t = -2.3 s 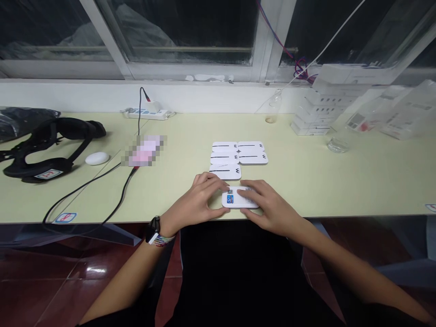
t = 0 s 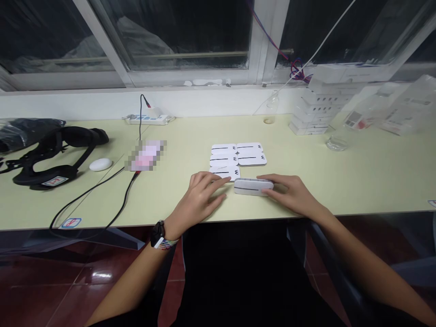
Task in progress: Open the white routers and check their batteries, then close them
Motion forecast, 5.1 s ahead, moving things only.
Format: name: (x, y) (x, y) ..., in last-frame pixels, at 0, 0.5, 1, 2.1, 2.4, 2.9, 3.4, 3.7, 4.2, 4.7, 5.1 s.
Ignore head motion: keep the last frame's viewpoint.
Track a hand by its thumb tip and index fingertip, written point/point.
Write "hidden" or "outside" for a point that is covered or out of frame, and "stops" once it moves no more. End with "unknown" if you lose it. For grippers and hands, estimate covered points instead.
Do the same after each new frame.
white pocket router: (253, 186) (258, 178) (251, 141) (246, 139) (247, 144) stops
white pocket router: (249, 147) (249, 147) (249, 147) (246, 150) (248, 156) (249, 160) stops
white pocket router: (252, 159) (252, 159) (252, 159) (251, 161) (252, 167) (254, 173) (254, 173) (255, 173) (256, 171) stops
white pocket router: (225, 173) (225, 173) (225, 173) (225, 173) (225, 173) (225, 173) (225, 173) (225, 173) (225, 173) (222, 182) (222, 184)
left hand: (224, 194)/(233, 180) (223, 194)/(233, 179) (223, 194)/(232, 180) (223, 194)/(232, 180) (224, 194)/(232, 180) (224, 194)/(232, 179) (224, 194)/(234, 179) (224, 194)/(233, 179) (224, 194)/(233, 178) (219, 188)/(225, 175) (215, 184)/(217, 174)
right hand: (263, 189)/(255, 179) (258, 187)/(253, 173) (248, 146)/(242, 140) (242, 146)/(238, 141) (245, 151)/(241, 145) (246, 157)/(241, 149) (245, 157)/(241, 149) (245, 157)/(241, 150) (236, 174)/(229, 172) (234, 183)/(223, 181) (235, 189)/(221, 173)

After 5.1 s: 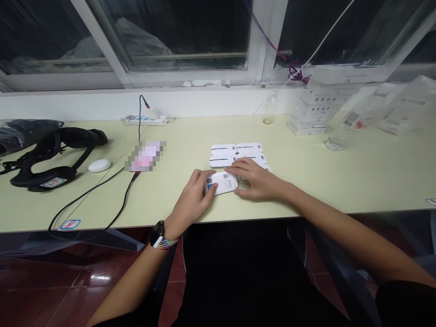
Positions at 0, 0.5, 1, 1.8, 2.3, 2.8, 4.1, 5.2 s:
white pocket router: (222, 183) (222, 187) (222, 187) (223, 189) (224, 190) (223, 191) (221, 190) (223, 193)
white router back cover: (222, 183) (222, 186) (221, 187) (222, 189) (223, 188) (223, 188) (252, 158) (252, 158)
left hand: (215, 184)/(217, 174) (225, 196)/(227, 178) (222, 195)/(227, 173) (221, 196)/(234, 173) (222, 199)/(221, 165) (222, 199)/(217, 163) (208, 199)/(204, 162) (209, 200)/(203, 161)
right hand: (235, 189)/(221, 173) (238, 192)/(224, 186) (237, 191)/(233, 194) (233, 188)/(233, 194) (230, 195)/(222, 183) (230, 193)/(228, 187) (225, 188)/(219, 192) (212, 190)/(214, 190)

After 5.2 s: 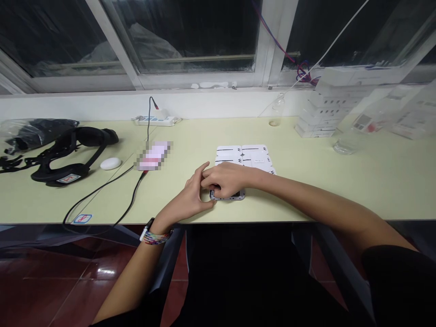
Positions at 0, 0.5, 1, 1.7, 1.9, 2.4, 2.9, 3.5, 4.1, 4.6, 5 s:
black router battery: (230, 193) (230, 194) (224, 188) (247, 186) (252, 188) (255, 188) (255, 188) (249, 185) (231, 182) (228, 190) (229, 191)
left hand: (214, 200)/(209, 162) (214, 202)/(210, 166) (214, 201)/(212, 168) stops
right hand: (217, 191)/(219, 190) (218, 191)/(220, 190) (215, 196)/(219, 190) (253, 191)/(248, 176) (264, 194)/(258, 178) (267, 193)/(262, 178) (267, 194)/(262, 178) (258, 188)/(253, 173) (223, 191)/(218, 173) (221, 198)/(224, 197) (251, 159)/(254, 157)

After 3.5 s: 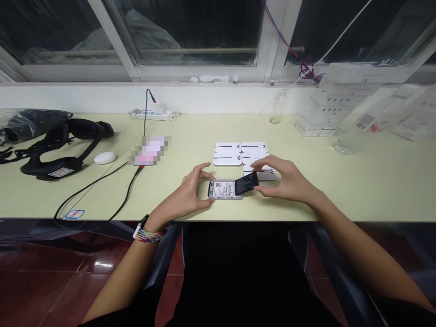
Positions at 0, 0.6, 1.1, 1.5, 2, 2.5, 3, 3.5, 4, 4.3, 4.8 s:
white router back cover: (258, 156) (258, 156) (258, 156) (258, 159) (260, 159) (230, 190) (227, 188) (228, 189) (229, 190) (229, 187) (227, 183)
black router battery: (247, 183) (229, 180) (225, 187) (226, 188) (226, 188) hidden hidden hidden hidden hidden hidden
left hand: (211, 199)/(212, 165) (212, 200)/(213, 165) (213, 200)/(213, 165) (213, 199)/(212, 165) (213, 199)/(212, 165) (212, 200)/(213, 166) (214, 200)/(215, 171) (214, 199)/(218, 179) (217, 199)/(220, 186) (216, 196)/(221, 183) (211, 188)/(220, 180)
right hand: (256, 186)/(251, 171) (220, 189)/(215, 170) (217, 195)/(221, 195) (250, 156)/(253, 155) (260, 160)/(263, 145) (236, 191)/(227, 192) (231, 200)/(220, 190) (231, 199)/(221, 189) (233, 196)/(223, 187) (239, 194)/(226, 182) (241, 187)/(226, 182)

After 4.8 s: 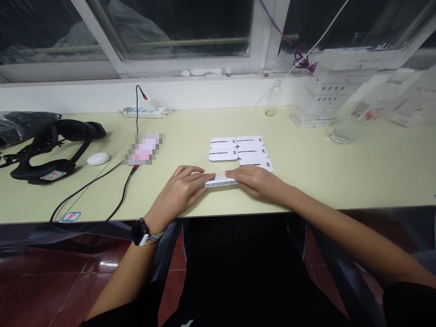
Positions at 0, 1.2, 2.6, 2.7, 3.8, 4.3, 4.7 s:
white pocket router: (222, 181) (220, 182) (224, 134) (224, 134) (223, 142) stops
white pocket router: (223, 154) (223, 154) (223, 154) (223, 154) (223, 168) (222, 168) (220, 178)
white pocket router: (223, 142) (223, 142) (223, 142) (223, 142) (223, 154) stops
left hand: (208, 185)/(217, 175) (208, 180)/(212, 170) (206, 178)/(211, 163) (205, 178)/(212, 163) (204, 178)/(212, 162) (204, 180)/(218, 167) (214, 187)/(219, 172)
right hand: (237, 182)/(223, 177) (230, 191)/(217, 170) (228, 135)/(221, 134) (228, 136)/(221, 134) (228, 145)/(220, 143) (227, 156)/(223, 156) (231, 179)/(224, 179)

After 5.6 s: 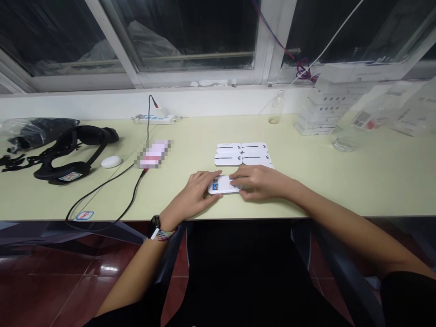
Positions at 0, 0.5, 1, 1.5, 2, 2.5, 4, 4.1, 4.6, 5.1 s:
white router back cover: (225, 184) (224, 185) (224, 187) (224, 187) (225, 187) (224, 187) (257, 160) stops
left hand: (222, 194)/(224, 173) (221, 194)/(224, 168) (220, 197)/(222, 164) (221, 196)/(222, 166) (221, 197)/(222, 165) (220, 198)/(221, 166) (212, 197)/(212, 161) (212, 197)/(211, 161) (211, 197)/(204, 158) (210, 198)/(204, 158)
right hand: (242, 189)/(234, 190) (241, 189)/(239, 192) (238, 188)/(237, 193) (237, 187)/(236, 191) (235, 196)/(231, 186) (234, 194)/(227, 183) (226, 188)/(223, 191) (220, 189)/(220, 191) (215, 190)/(217, 191) (214, 191)/(217, 190)

